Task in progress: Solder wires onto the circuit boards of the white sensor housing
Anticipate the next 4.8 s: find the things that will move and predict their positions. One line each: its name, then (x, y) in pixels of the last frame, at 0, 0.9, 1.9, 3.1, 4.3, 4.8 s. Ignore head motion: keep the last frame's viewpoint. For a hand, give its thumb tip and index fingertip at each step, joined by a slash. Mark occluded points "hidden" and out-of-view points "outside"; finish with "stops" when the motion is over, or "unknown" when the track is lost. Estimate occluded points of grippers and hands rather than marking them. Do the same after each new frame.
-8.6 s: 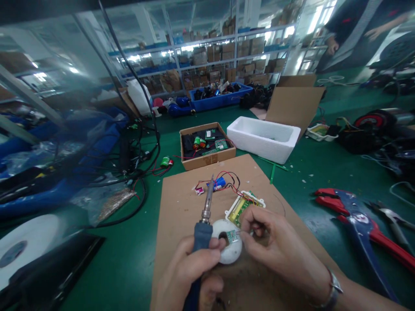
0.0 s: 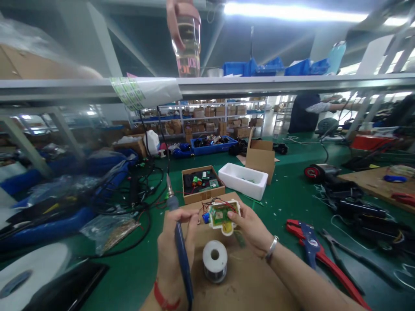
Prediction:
blue-handled soldering iron: (173, 207) (203, 232) (198, 236) (197, 247) (204, 254) (194, 255)
white sensor housing with circuit board: (224, 216) (224, 227) (226, 226) (226, 227) stops
blue battery pack: (206, 218) hidden hidden hidden (214, 213) (214, 213)
left hand: (195, 218)/(188, 217) (223, 256)/(220, 253) (215, 255)/(219, 254) (217, 263)/(217, 267) (215, 254)/(229, 257) (215, 261)/(220, 258)
right hand: (226, 212)/(225, 208) (228, 223)/(231, 222) (231, 221)/(232, 219) (232, 221)/(232, 219) (230, 223)/(231, 221) (230, 224)/(230, 221)

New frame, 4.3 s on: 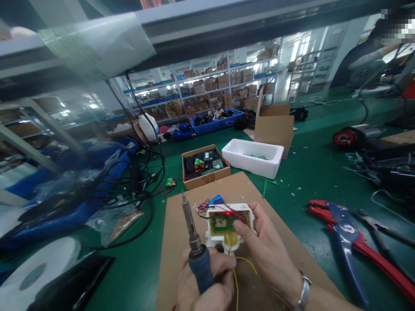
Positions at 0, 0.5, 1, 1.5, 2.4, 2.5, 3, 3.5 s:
blue-handled soldering iron: (200, 263) (184, 266) (193, 214) (202, 213) (193, 228) (196, 230) (197, 230) (200, 233)
white sensor housing with circuit board: (229, 225) (229, 224) (236, 214) (239, 223) stops
small green circuit board: hidden hidden hidden hidden (218, 249) (221, 253) (222, 255) (229, 258)
left hand: (214, 262)/(233, 265) (215, 271)/(220, 269) (218, 238)/(210, 234) (226, 232)/(219, 230) (213, 254)/(210, 247) (217, 260)/(213, 251) (217, 260)/(213, 249) (217, 262)/(218, 254)
right hand: (234, 218)/(236, 212) (234, 219)/(235, 212) (241, 210)/(240, 203) (233, 230)/(229, 223) (234, 241)/(233, 247) (235, 245)/(234, 253) (235, 254)/(234, 259) (240, 256)/(237, 259)

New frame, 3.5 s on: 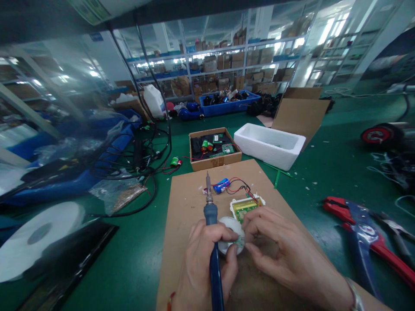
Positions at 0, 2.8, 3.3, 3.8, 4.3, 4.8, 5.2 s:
blue-handled soldering iron: (211, 214) hidden hidden (204, 227) (224, 227) (221, 224) (220, 224)
right hand: (253, 242)/(250, 245) (259, 243)/(255, 249) (258, 243)/(257, 250) (256, 245)/(255, 250) (257, 238)/(257, 236) (255, 211)/(254, 214) (249, 242)/(249, 248)

